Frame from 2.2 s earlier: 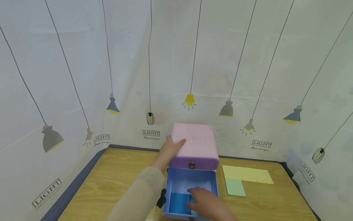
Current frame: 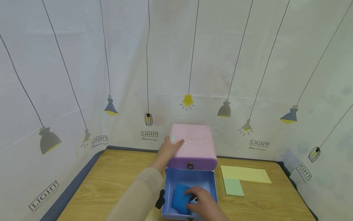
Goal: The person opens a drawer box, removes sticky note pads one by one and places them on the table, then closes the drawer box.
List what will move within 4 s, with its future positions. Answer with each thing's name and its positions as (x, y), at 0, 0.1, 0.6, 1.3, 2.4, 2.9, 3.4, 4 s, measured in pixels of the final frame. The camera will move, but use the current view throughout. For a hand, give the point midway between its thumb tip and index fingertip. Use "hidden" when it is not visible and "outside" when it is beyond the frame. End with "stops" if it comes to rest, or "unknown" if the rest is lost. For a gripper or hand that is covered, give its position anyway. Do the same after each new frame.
dark blue sticky note pad: (183, 199) (183, 197) (201, 187) (222, 185) (249, 206) (253, 207) (257, 207) (254, 197)
right hand: (185, 196) (186, 194) (204, 183) (226, 179) (250, 198) unknown

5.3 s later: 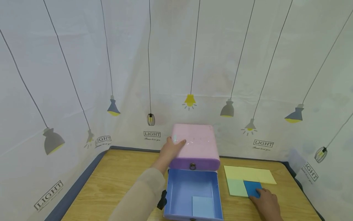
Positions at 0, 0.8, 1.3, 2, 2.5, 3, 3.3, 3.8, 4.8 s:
right hand: (248, 190) (250, 189) (242, 183) (225, 179) (215, 180) (203, 186) (196, 192) (193, 202) (196, 202)

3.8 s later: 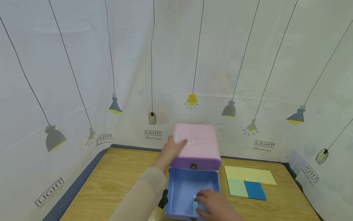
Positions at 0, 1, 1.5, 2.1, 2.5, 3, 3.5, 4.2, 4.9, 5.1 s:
light blue sticky note pad: (199, 206) (200, 205) (200, 205) (201, 205) (202, 206) (203, 207) (204, 209) (213, 202) (222, 196) (226, 194)
right hand: (194, 201) (197, 202) (196, 202) (197, 201) (199, 202) (204, 203) (206, 205) unknown

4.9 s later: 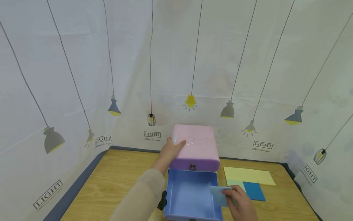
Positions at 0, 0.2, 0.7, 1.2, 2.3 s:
light blue sticky note pad: (221, 196) (225, 195) (232, 199) (234, 202) (240, 209)
right hand: (221, 190) (226, 188) (231, 191) (232, 193) (239, 198)

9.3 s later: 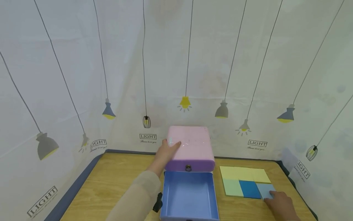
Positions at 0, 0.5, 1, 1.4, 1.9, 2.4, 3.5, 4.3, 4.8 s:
right hand: (263, 195) (262, 193) (262, 193) (261, 193) (252, 191) (238, 188) (213, 197) (213, 215) (212, 214)

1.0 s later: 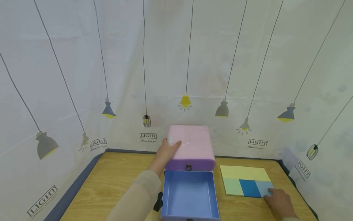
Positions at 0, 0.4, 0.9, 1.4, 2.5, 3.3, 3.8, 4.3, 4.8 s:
blue plastic drawer: (189, 196) (189, 196) (189, 196) (189, 196) (189, 196) (189, 196) (190, 195) (190, 191) (190, 185)
right hand: (262, 192) (261, 192) (252, 191) (238, 187) (213, 197) (213, 215) (213, 213) (212, 203) (209, 193)

